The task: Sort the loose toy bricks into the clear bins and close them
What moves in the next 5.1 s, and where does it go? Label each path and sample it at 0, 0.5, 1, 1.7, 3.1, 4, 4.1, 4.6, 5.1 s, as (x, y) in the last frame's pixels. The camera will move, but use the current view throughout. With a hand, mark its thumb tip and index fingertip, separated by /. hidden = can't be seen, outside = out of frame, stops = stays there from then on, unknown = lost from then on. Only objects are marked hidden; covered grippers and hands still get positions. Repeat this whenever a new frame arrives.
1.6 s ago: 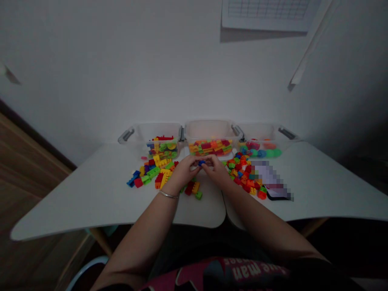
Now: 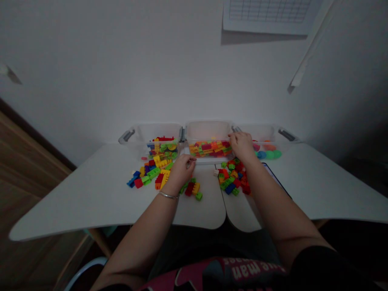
small orange brick: hidden hidden (190, 175) (192, 174) (200, 164) (198, 130) (201, 133) hidden hidden
left hand: (192, 162)/(195, 161) (193, 162)/(196, 162) (187, 159)/(189, 156) (184, 161)/(187, 158) unknown
right hand: (231, 136)/(227, 138) (233, 131)/(227, 134) (208, 158)/(204, 155) (200, 174)/(191, 172) (201, 171)/(201, 167) (205, 179)/(201, 178) stops

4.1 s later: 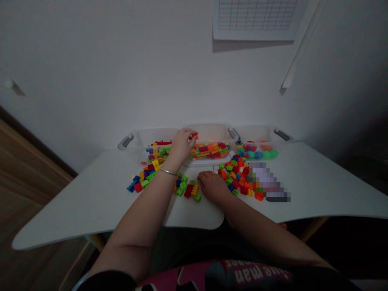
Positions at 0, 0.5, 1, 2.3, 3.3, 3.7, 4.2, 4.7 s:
small yellow brick: (195, 190) (195, 190) (195, 190) (199, 175) (199, 175) (199, 175) (204, 162) (210, 139)
left hand: (193, 138)/(197, 134) (199, 141)/(198, 147) (193, 148)/(194, 136) (198, 178)/(194, 169) (195, 181)/(200, 170) (191, 177)/(196, 173) (192, 176)/(195, 172) (194, 179)/(198, 174)
right hand: (202, 182)/(198, 180) (202, 183)/(198, 180) (203, 182)/(198, 179) (204, 178)/(199, 171) (205, 176)/(200, 171) (202, 177)/(201, 176) (209, 163)/(206, 164) (215, 140)/(210, 138)

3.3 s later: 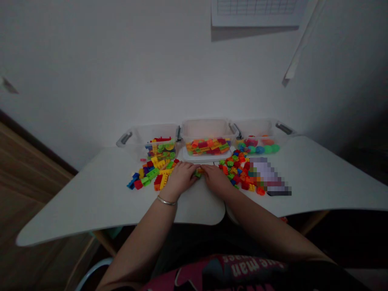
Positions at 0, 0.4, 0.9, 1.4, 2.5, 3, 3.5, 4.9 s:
small yellow brick: (199, 171) (199, 170) (204, 157) (210, 134) hidden hidden hidden hidden
small green brick: hidden hidden hidden hidden (199, 171) (199, 172) (198, 173) (215, 138)
left hand: (195, 177)/(200, 166) (191, 173)/(196, 169) (192, 172)/(196, 168) (194, 175)/(198, 170) (191, 175)/(192, 167) (192, 175)/(194, 171) (194, 175)/(195, 171) (194, 169)/(196, 163)
right hand: (206, 172)/(200, 167) (202, 173)/(201, 172) (209, 159)/(206, 159) (215, 134)/(210, 133) (196, 175)/(196, 167) (197, 174)/(200, 173) (197, 175)/(198, 172) (212, 140)/(210, 134)

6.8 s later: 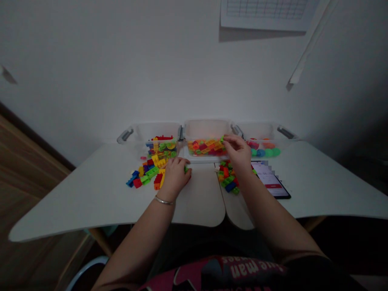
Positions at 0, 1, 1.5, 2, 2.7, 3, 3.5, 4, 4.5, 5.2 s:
small red brick: hidden (190, 178) (190, 178) (198, 169) (210, 157) (234, 134) hidden hidden hidden hidden
left hand: (189, 169)/(189, 164) (189, 170)/(188, 165) (183, 165)/(181, 163) (186, 168)/(185, 165) (195, 172)/(195, 167) (196, 178)/(198, 165) (194, 177)/(196, 167) (193, 177)/(195, 167) (191, 173)/(194, 169) (192, 172)/(192, 168)
right hand: (224, 141)/(224, 140) (219, 144)/(219, 135) (194, 173)/(192, 173) (196, 177)/(196, 177) (211, 159)/(206, 153) (234, 137)/(228, 132) (222, 135)/(223, 139) (224, 135)/(222, 132) (203, 164)/(198, 157) (205, 171)/(198, 166)

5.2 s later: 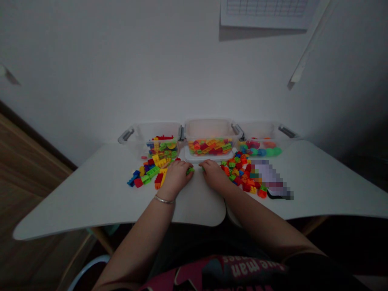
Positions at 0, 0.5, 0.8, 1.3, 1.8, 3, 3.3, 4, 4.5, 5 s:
small green brick: (203, 170) (204, 169) (217, 144) (228, 133) hidden hidden hidden hidden hidden hidden
small green brick: (190, 171) (190, 171) (191, 172) (191, 171) (191, 171) (198, 170) (197, 168) (217, 139) (226, 134) hidden
right hand: (206, 170)/(198, 166) (205, 170)/(198, 166) (215, 146)/(212, 142) (229, 133)/(227, 134) (225, 132)/(226, 138) (199, 163)/(197, 165) (196, 165)/(197, 166) (217, 140)/(216, 138) (228, 135)/(223, 135) (226, 136)/(221, 136)

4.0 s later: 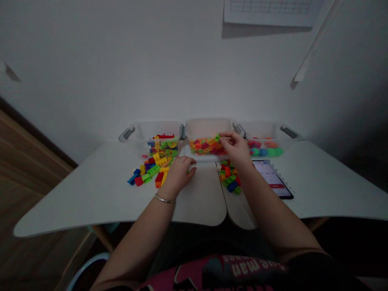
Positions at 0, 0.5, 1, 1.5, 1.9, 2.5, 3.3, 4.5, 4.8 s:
small green brick: (218, 138) (227, 133) hidden hidden hidden hidden hidden hidden hidden
pile of mostly yellow, green and blue bricks: (152, 170) (152, 170) (152, 170) (152, 170) (162, 169) (172, 170) (177, 170) (174, 170) (172, 170)
left hand: (194, 168)/(195, 164) (190, 171)/(193, 167) (192, 172)/(195, 167) (174, 159)/(166, 149) (158, 166)/(148, 160) (169, 172)/(157, 161) (185, 175)/(175, 162) (198, 169)/(199, 164) (199, 172)/(201, 168)
right hand: (218, 139)/(217, 137) (229, 135)/(225, 135) (227, 135)/(222, 135) (206, 157)/(201, 148) (189, 185)/(185, 170) (187, 180)/(187, 166) (200, 170)/(194, 165) (208, 169)/(200, 166) (207, 169)/(203, 169)

